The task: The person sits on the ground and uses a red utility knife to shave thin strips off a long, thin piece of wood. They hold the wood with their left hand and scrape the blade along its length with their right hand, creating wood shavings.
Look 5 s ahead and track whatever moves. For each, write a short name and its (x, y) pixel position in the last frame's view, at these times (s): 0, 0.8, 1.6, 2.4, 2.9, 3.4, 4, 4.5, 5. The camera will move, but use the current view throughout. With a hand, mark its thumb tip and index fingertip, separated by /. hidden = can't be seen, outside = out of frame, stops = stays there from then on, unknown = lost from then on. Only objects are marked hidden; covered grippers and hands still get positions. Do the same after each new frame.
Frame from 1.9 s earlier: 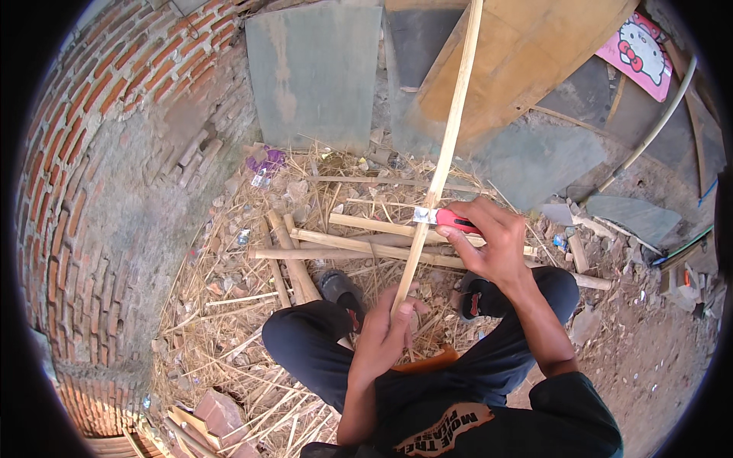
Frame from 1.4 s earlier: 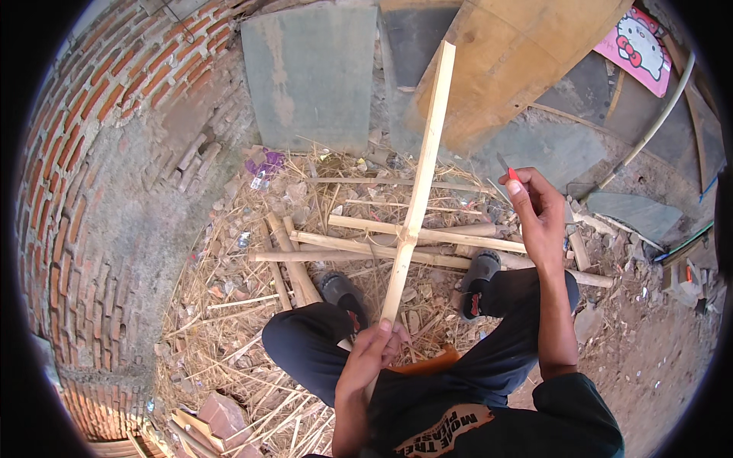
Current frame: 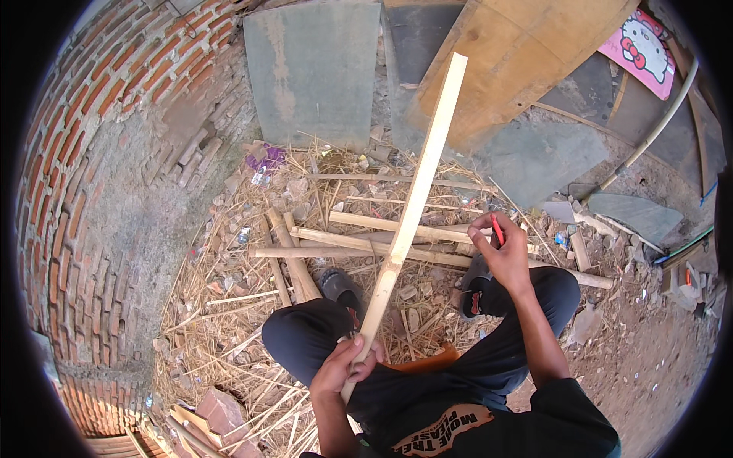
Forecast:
long pale bamboo strip: (408, 227) (434, 225) (431, 219) (426, 230) (436, 249) (403, 235) (424, 222) (417, 238) (402, 249)
red utility knife: (497, 229) (466, 233) (431, 287) (431, 290) (473, 228) (458, 258) (420, 297) (434, 268) (428, 248)
left hand: (358, 334)/(380, 357) (394, 312)/(407, 321) (391, 309)/(402, 332) (389, 324)/(395, 348) (389, 347)/(394, 369) (368, 335)/(377, 358) (386, 325)/(393, 344) (381, 336)/(387, 358) (369, 351)/(378, 372)
right hand: (474, 232)/(478, 228) (426, 246)/(424, 242) (423, 299)/(429, 278) (425, 300)/(432, 279) (468, 236)/(474, 219) (446, 270)/(453, 251) (416, 311)/(420, 291) (427, 279)/(433, 260) (426, 262)/(430, 243)

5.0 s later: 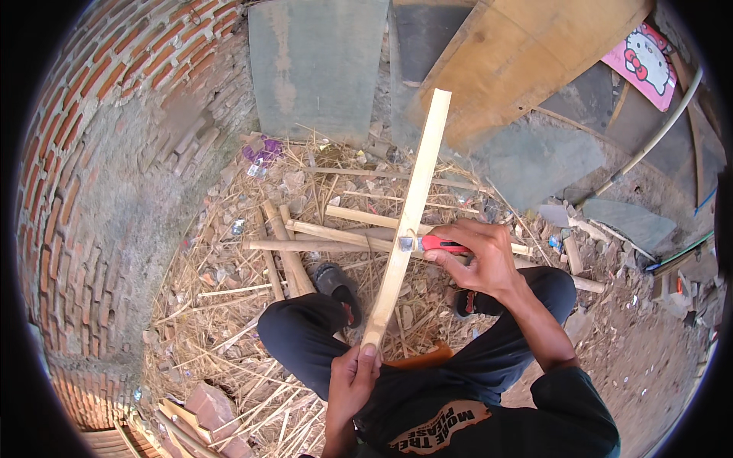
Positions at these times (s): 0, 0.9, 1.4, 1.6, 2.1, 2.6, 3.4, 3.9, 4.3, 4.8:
long pale bamboo strip: (404, 244) (349, 275) (365, 316) (350, 302) (377, 235) (406, 224) (407, 221) (411, 225) (406, 232) (412, 273)
red utility knife: (433, 243) (381, 225) (412, 159) (435, 176) (404, 279) (406, 286) (412, 296) (411, 293) (413, 289) (470, 185)
left hand: (368, 346)/(376, 367) (342, 369)/(355, 387) (345, 396)/(359, 412) (336, 385)/(347, 402) (353, 317)/(361, 339) (373, 314)/(378, 333) (370, 318)/(376, 345) (374, 321)/(381, 347) (371, 330)/(377, 355) (366, 368)/(371, 389)
right hand: (430, 257)/(434, 237) (375, 234)/(378, 220) (408, 160)/(414, 157) (428, 177)/(437, 176) (396, 292)/(401, 272) (400, 299)/(406, 280) (405, 307)/(411, 289) (406, 306)/(411, 288) (414, 293)/(419, 275) (462, 188)/(468, 181)

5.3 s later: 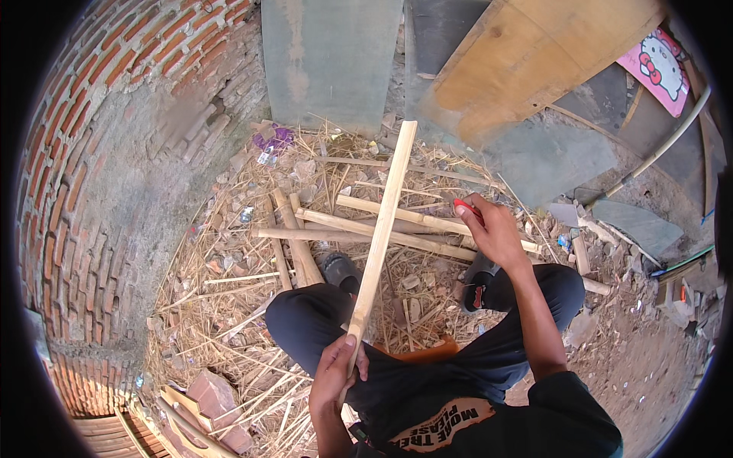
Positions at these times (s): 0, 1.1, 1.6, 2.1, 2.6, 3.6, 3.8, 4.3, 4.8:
long pale bamboo strip: (377, 252) (426, 211) (419, 226) (409, 240) (410, 271) (416, 206) (416, 209) (424, 226) (421, 235)
red utility knife: (463, 206) (425, 279) (432, 258) (438, 229) (481, 138) (411, 290) (412, 289) (444, 239) (454, 227)
left hand: (350, 335)/(363, 352) (384, 309)/(398, 312) (381, 317)/(389, 334) (371, 333)/(381, 348) (365, 363)/(375, 382) (387, 309)/(395, 331) (385, 309)/(395, 333) (388, 324)/(395, 348) (385, 329)/(394, 355)
right hand: (459, 213)/(464, 209) (421, 292)/(426, 274) (429, 270)/(433, 253) (433, 240)/(438, 224) (475, 138)/(479, 137) (411, 303)/(415, 283) (411, 302)/(415, 281) (435, 254)/(440, 236) (446, 237)/(451, 220)

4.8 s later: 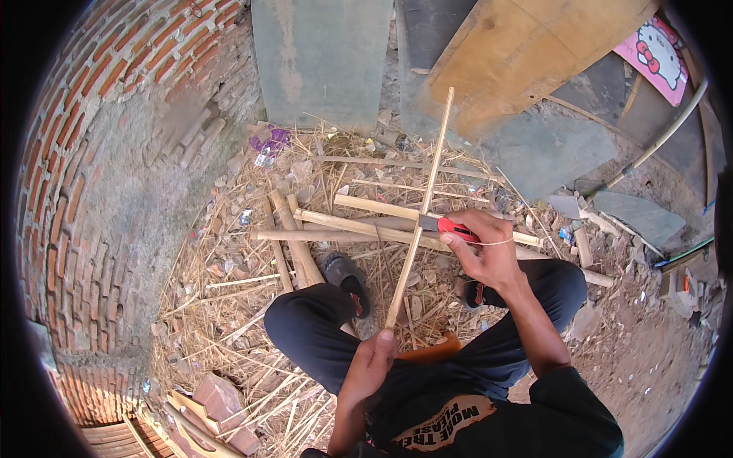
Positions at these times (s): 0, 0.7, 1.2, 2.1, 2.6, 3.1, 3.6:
long pale bamboo strip: (417, 235) (426, 250) (401, 239) (415, 209) (414, 210) (412, 217) (412, 209)
red utility knife: (449, 227) (490, 149) (480, 196) (411, 294) (415, 283) (423, 271) (409, 292)
left hand: (383, 331)/(393, 356) (381, 351)/(387, 373) (371, 334)/(382, 359) (386, 311)/(396, 336) (386, 317)/(395, 341) (385, 319)/(392, 342) (385, 312)/(394, 337)
right hand: (441, 237)/(445, 219) (482, 153)/(486, 146) (469, 202)/(474, 192) (409, 306)/(412, 288) (419, 285)/(423, 267) (419, 282)/(424, 262) (409, 305)/(411, 286)

